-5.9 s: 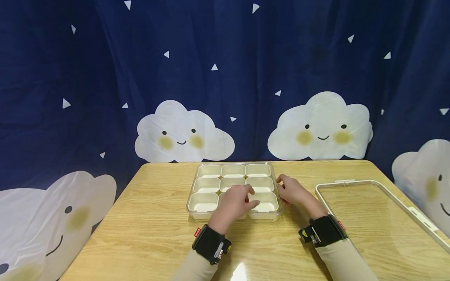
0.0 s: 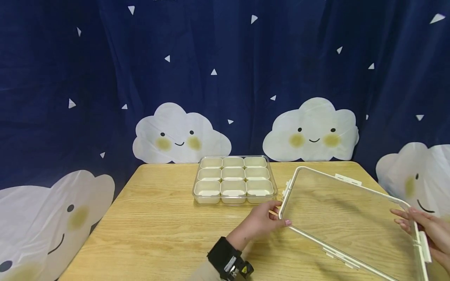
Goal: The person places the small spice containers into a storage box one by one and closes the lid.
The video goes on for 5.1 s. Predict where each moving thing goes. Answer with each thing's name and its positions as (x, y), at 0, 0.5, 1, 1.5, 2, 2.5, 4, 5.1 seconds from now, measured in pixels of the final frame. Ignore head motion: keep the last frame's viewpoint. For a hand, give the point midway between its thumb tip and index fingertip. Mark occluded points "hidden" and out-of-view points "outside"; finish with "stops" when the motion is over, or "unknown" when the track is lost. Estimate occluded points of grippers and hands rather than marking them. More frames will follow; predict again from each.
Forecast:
clear lid with white rim and latches: (352, 222) (312, 189) (264, 167) (246, 164) (238, 166) (237, 169) (235, 172) (235, 175)
left hand: (287, 212) (258, 187) (218, 173) (206, 174) (199, 177) (200, 181) (199, 185) (198, 188)
right hand: (404, 208) (358, 171) (308, 155) (291, 157) (280, 164) (278, 168) (276, 171) (278, 172)

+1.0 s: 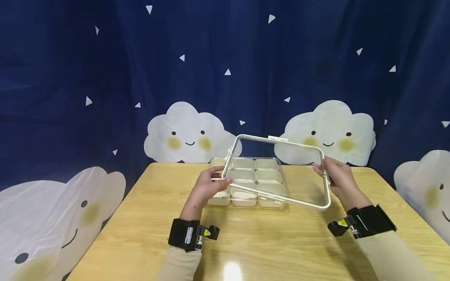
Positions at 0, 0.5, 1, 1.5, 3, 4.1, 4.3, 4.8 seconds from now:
clear lid with white rim and latches: (277, 170) (258, 166) (250, 168) (249, 171) (247, 174) (247, 177) (248, 180) (250, 182)
left hand: (231, 174) (217, 175) (211, 177) (211, 182) (210, 186) (208, 189) (209, 188) (215, 187)
right hand: (324, 159) (305, 160) (293, 167) (291, 171) (289, 174) (291, 175) (292, 174) (292, 180)

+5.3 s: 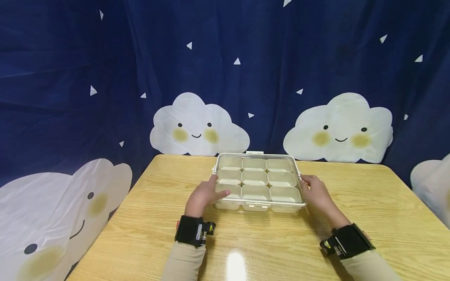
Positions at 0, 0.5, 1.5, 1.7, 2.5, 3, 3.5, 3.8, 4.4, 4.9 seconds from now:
left hand: (225, 184) (226, 183) (225, 183) (225, 181) (221, 176) (223, 178) (221, 177) (220, 178) (250, 187) (258, 198)

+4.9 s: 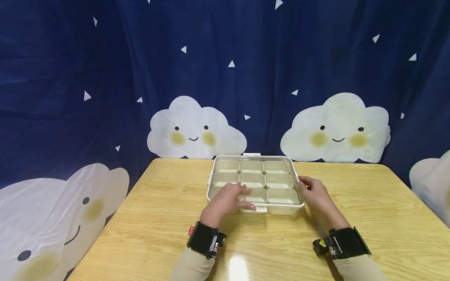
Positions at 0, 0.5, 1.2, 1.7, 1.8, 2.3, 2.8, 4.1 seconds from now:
left hand: (255, 199) (255, 202) (253, 209) stops

